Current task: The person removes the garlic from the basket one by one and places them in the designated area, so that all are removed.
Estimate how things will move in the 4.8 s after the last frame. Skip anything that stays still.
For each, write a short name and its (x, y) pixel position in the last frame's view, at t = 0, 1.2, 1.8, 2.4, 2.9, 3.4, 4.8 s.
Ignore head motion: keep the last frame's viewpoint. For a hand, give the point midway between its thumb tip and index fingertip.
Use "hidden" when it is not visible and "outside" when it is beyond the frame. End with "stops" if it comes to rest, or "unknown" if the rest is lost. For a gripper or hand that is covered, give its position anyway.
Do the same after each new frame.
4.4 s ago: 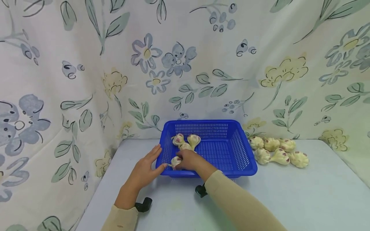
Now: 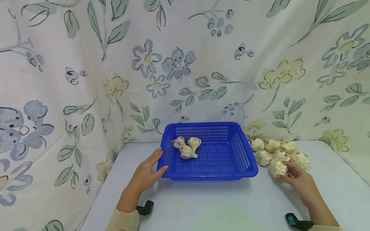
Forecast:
white garlic bulb: (278, 169) (275, 170) (274, 170) (274, 172) (274, 174) (271, 171) (273, 174)

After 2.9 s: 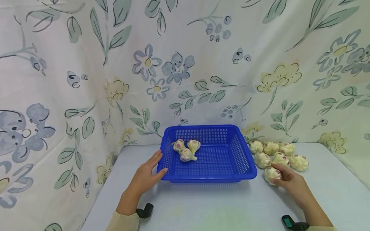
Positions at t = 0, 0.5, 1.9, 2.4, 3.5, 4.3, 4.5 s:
white garlic bulb: (187, 155) (187, 155) (187, 155) (187, 155) (187, 155) (186, 163) (186, 165)
right hand: (271, 173) (269, 170) (259, 153) (224, 151) (182, 159) (182, 162) (182, 165)

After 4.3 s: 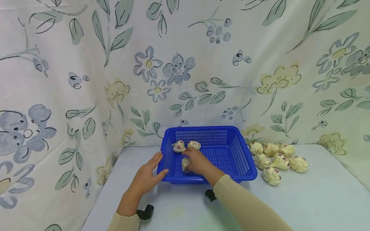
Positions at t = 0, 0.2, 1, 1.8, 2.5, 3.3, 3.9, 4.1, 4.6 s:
white garlic bulb: (186, 164) (187, 166) (187, 168) (185, 170) (185, 170) (185, 166) (187, 154) (194, 150) (228, 146)
right hand: (183, 163) (183, 166) (183, 172) (179, 173) (183, 171) (182, 168) (184, 153) (190, 150) (226, 145)

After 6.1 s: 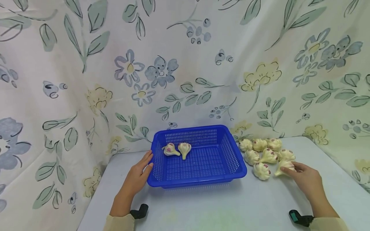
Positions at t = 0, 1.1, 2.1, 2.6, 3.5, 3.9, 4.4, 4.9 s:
right hand: (290, 165) (285, 164) (288, 160) (272, 142) (186, 132) (181, 140) (181, 146) (182, 151)

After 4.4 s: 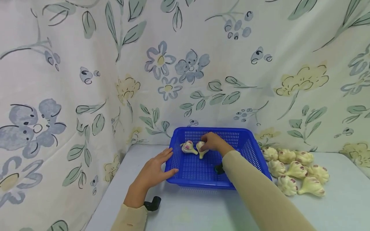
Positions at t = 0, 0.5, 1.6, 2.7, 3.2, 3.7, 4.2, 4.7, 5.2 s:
white garlic bulb: (202, 148) (201, 149) (203, 137) (343, 174) (343, 181) (343, 188) (340, 186) stops
right hand: (200, 145) (201, 151) (202, 138) (346, 172) unknown

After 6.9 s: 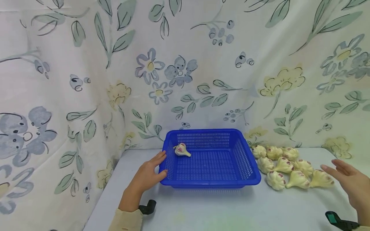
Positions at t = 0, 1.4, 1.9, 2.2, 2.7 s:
right hand: (334, 164) (178, 140) (177, 150) (179, 149) (181, 153)

